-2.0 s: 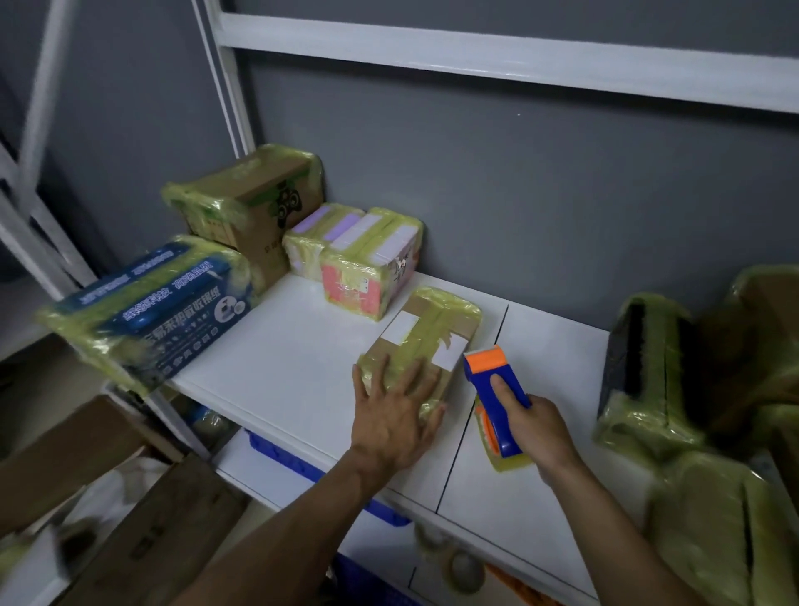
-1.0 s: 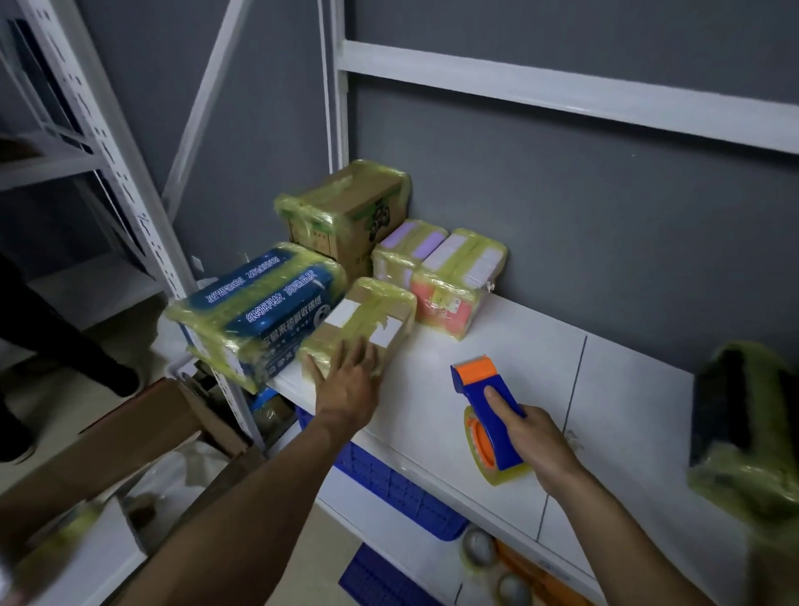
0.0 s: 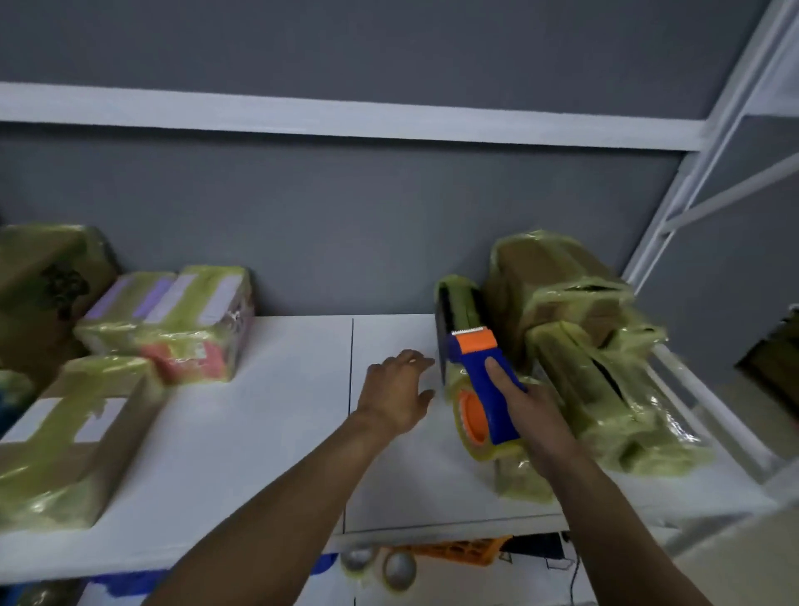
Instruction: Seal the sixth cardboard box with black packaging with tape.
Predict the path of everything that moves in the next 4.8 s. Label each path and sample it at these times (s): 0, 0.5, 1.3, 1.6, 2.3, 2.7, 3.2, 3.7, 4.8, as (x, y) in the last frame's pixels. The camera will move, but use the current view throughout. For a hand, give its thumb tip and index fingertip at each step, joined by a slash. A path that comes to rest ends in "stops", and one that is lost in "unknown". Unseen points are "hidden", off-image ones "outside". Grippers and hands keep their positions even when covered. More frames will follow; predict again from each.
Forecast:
blue and orange tape dispenser: (482, 391) (524, 359) (341, 302) (328, 306) (325, 336) (324, 332) (323, 334) (321, 333) (328, 347)
narrow black box with yellow tape: (458, 315) (476, 313) (325, 353) (344, 357) (348, 376) stops
left hand: (433, 384)/(433, 351) (477, 375)/(469, 345) (300, 347)/(303, 333) (305, 370)/(304, 345) (278, 352)/(286, 347) (278, 330)/(289, 334) (276, 336)/(284, 339) (242, 357)/(246, 359) (278, 392)/(275, 395)
right hand: (485, 357)/(480, 387) (531, 333)/(516, 358) (331, 280)/(341, 306) (316, 288)/(353, 311) (299, 320)/(340, 336) (307, 317)/(346, 330) (306, 320)/(344, 332) (295, 329)/(345, 330) (296, 337)/(327, 323)

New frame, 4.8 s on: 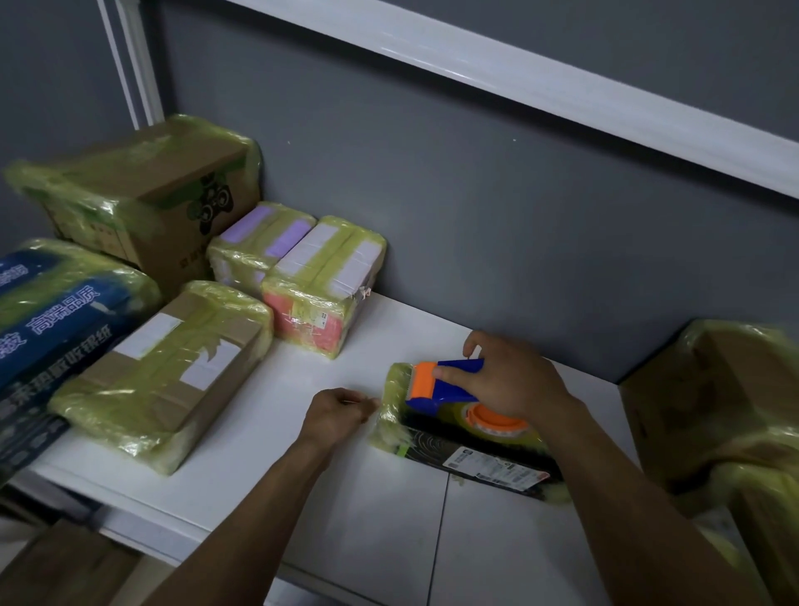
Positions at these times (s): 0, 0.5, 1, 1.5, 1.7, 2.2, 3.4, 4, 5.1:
blue and orange tape dispenser: (464, 394) (461, 397) (456, 389) (421, 372) (420, 370) (455, 373) (472, 382) (468, 373) (483, 380)
narrow black box with yellow tape: (469, 441) (467, 445) (474, 442) (435, 432) (435, 431) (445, 429) (448, 425) (450, 411) (449, 405)
left hand: (376, 408)/(371, 409) (378, 387)/(397, 414) (382, 379)/(398, 385) (370, 411)/(369, 346) (382, 419)/(368, 339) (382, 419)/(370, 345) (390, 418)/(378, 355) (407, 405)/(407, 337) (428, 414)/(416, 326)
right hand: (434, 368)/(468, 358) (439, 355)/(464, 366) (445, 351)/(451, 364) (436, 342)/(429, 338) (422, 368)/(427, 336) (457, 362)/(457, 331) (470, 380)/(477, 345) (463, 368)/(477, 341) (478, 371)/(492, 345)

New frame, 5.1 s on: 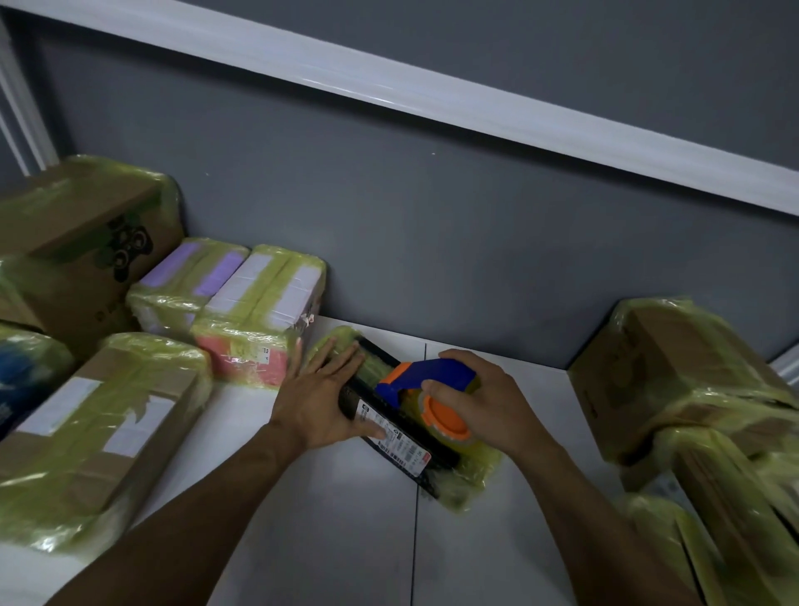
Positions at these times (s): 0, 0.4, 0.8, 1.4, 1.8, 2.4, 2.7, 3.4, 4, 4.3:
blue and orange tape dispenser: (434, 391) (438, 389) (459, 402) (448, 395) (461, 397) (467, 405) (466, 402) (484, 416) (491, 422) (500, 436)
narrow black box with yellow tape: (406, 421) (409, 421) (413, 423) (403, 414) (406, 412) (408, 406) (406, 404) (406, 391) stops
left hand: (386, 434)/(365, 346) (399, 438)/(384, 362) (401, 440)/(387, 365) (412, 438)/(404, 361) (412, 434)/(406, 362) (420, 441)/(422, 364) (420, 438)/(422, 370) (411, 421)/(418, 357) (424, 439)/(426, 375) (427, 437)/(430, 373)
right hand: (427, 383)/(439, 355) (431, 381)/(442, 353) (452, 395)/(461, 362) (442, 388)/(452, 359) (455, 390)/(465, 360) (462, 389)/(471, 365) (461, 387)/(471, 363) (474, 399)/(483, 389) (483, 398)/(496, 375) (493, 420)/(503, 391)

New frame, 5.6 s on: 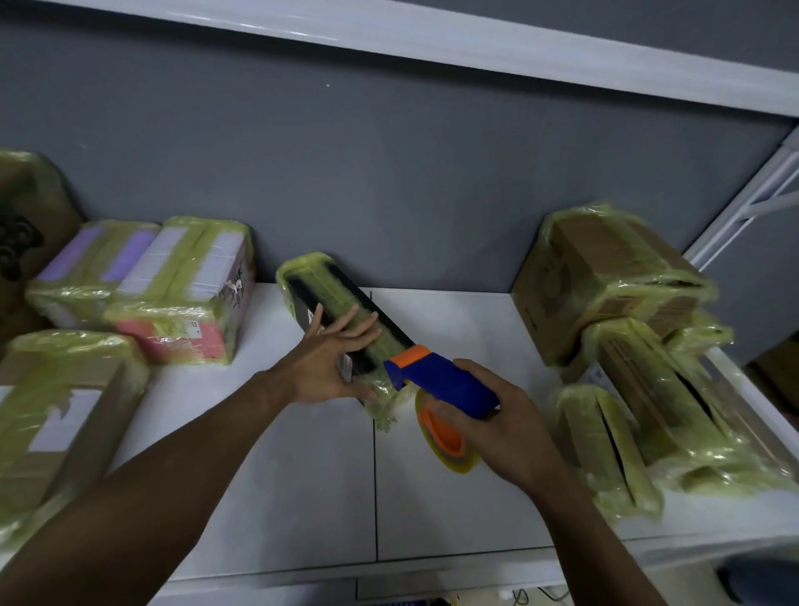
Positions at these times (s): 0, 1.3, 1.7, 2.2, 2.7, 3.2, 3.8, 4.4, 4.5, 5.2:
blue and orange tape dispenser: (444, 399) (459, 452) (479, 474) (451, 468) (441, 446) (445, 439) (436, 430) (436, 426) stops
narrow black box with yellow tape: (347, 334) (355, 337) (355, 334) (360, 335) (358, 331) (361, 329) (360, 328) (360, 326) (360, 325) (362, 320)
left hand: (378, 394)/(382, 323) (398, 404)/(400, 348) (395, 405)/(399, 345) (420, 392)/(403, 352) (414, 385)/(400, 353) (417, 382)/(406, 353) (413, 379)/(404, 352) (411, 375)/(405, 352) (411, 374)/(404, 352) (409, 367)/(406, 346)
right hand: (434, 403)/(443, 372) (442, 444)/(449, 399) (465, 463)/(474, 428) (434, 467)/(440, 438) (424, 439)/(432, 426) (425, 430)/(427, 420) (414, 428)/(422, 400) (419, 430)/(424, 405) (417, 430)/(424, 402) (419, 423)/(420, 396)

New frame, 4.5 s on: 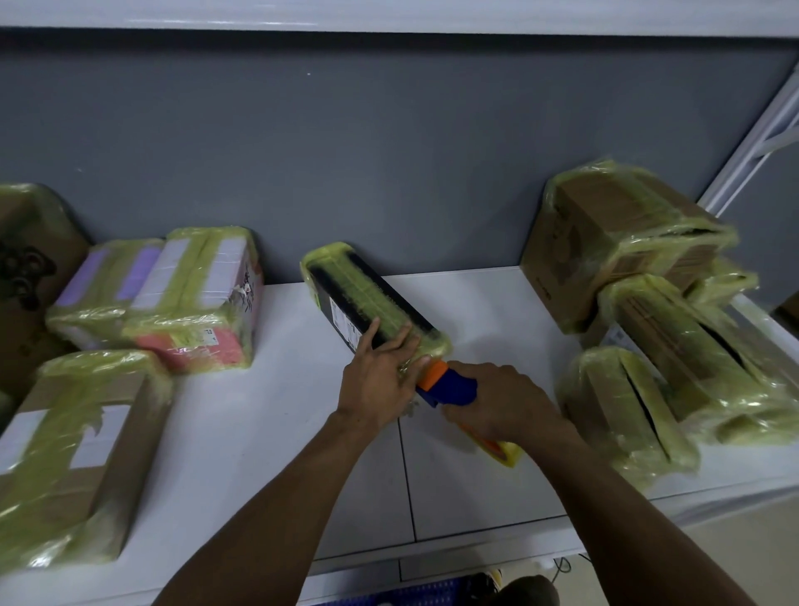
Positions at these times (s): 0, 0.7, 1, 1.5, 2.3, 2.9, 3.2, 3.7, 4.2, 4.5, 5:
blue and orange tape dispenser: (458, 405) (460, 401) (459, 399) (454, 394) (452, 394) (448, 403) (449, 406) (450, 411) (472, 422) (475, 429) (458, 416)
narrow black box with yellow tape: (371, 312) (372, 308) (369, 302) (367, 294) (365, 298) (364, 301) stops
left hand: (428, 355)/(419, 334) (425, 349)/(420, 328) (417, 336)/(413, 319) (413, 321)/(410, 307) (413, 338)/(409, 327) (410, 343)/(408, 330) (409, 345)/(408, 332) (411, 347)/(409, 330) (417, 349)/(403, 323) (429, 368)/(407, 325) (422, 357)/(411, 332)
right hand: (440, 409)/(444, 382) (441, 403)/(440, 376) (444, 396)/(436, 380) (437, 392)/(438, 368) (429, 401)/(429, 384) (418, 397)/(429, 394) (416, 390)/(441, 394) (416, 393)/(429, 392) (455, 416)/(456, 382) (455, 425)/(457, 394) (427, 403)/(443, 406)

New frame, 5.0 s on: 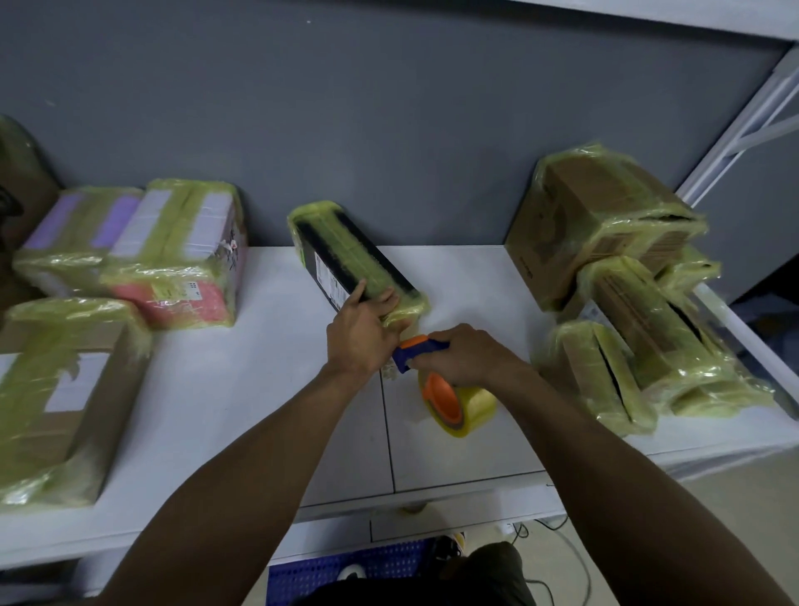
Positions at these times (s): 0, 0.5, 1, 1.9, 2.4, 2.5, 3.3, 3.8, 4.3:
blue and orange tape dispenser: (441, 376) (436, 367) (437, 368) (460, 339) (444, 346) (438, 340) (412, 331) (412, 327) (383, 333)
narrow black box with yellow tape: (355, 266) (353, 265) (344, 261) (361, 288) (345, 274) stops
left hand: (408, 321)/(398, 297) (394, 326)/(399, 296) (396, 316)/(390, 287) (389, 361)/(380, 322) (354, 276)/(363, 293) (366, 274)/(377, 303) (353, 283)/(356, 290) (300, 298)/(307, 302) (276, 324)/(287, 327)
right hand: (412, 363)/(426, 367) (401, 355)/(420, 356) (412, 360)/(426, 342) (470, 297)/(459, 338) (449, 306)/(434, 337) (444, 312)/(431, 334) (407, 330)/(419, 338) (410, 331)/(433, 336) (375, 343)/(413, 332)

